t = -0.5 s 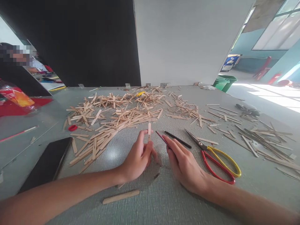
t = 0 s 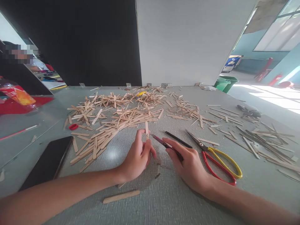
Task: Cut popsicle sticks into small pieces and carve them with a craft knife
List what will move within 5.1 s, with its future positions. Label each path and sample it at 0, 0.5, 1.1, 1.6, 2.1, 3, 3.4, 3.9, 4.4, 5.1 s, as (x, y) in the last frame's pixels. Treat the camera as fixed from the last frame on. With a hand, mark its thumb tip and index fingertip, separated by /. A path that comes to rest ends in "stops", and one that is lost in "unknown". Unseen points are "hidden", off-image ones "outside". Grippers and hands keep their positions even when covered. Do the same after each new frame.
wooden popsicle stick: (147, 133) (150, 133) (150, 136) (150, 136) (148, 135) (161, 152) (161, 150) (163, 151) stops
red and black craft knife: (166, 146) (165, 147) (161, 154) (162, 153) (161, 154) (169, 147) (168, 147) (171, 145) stops
left hand: (153, 137)/(151, 136) (155, 139)/(153, 132) (153, 143)/(153, 133) (154, 140)/(154, 134) (152, 138)/(153, 133) (162, 150)/(161, 160) (161, 150)/(162, 158) (159, 151)/(164, 157) (158, 152)/(161, 159) (160, 152)/(160, 157)
right hand: (169, 149)/(161, 141) (168, 150)/(160, 140) (165, 155)/(156, 143) (165, 153)/(156, 143) (164, 157)/(154, 144) (166, 148)/(168, 155) (166, 150)/(169, 158) (167, 149)/(171, 157) (166, 150)/(171, 158) (166, 148)/(170, 156)

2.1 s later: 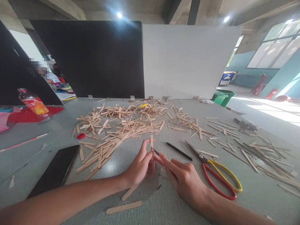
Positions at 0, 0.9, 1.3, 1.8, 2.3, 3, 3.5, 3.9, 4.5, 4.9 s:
wooden popsicle stick: (152, 146) (163, 162) (164, 160) (165, 161) (164, 162) (165, 162) (164, 163) (165, 164) (169, 162) (169, 161)
red and black craft knife: (165, 161) (170, 155) (169, 155) (171, 155) (171, 157) (171, 156) (168, 158) (170, 157) (175, 147) (176, 147)
left hand: (155, 148)/(156, 143) (164, 160)/(163, 169) (164, 160)/(164, 168) (162, 161)/(166, 167) (161, 162)/(163, 169) (162, 162)/(162, 167) (159, 165)/(160, 170) (158, 165)/(160, 169) (164, 169)/(169, 169) (164, 167)/(168, 168)
right hand: (166, 167)/(157, 154) (168, 158)/(170, 165) (168, 160)/(171, 168) (168, 159)/(173, 167) (168, 160)/(173, 168) (168, 158)/(171, 166) (167, 161)/(172, 169) (168, 160)/(172, 168) (171, 150)/(174, 157) (171, 150)/(174, 157)

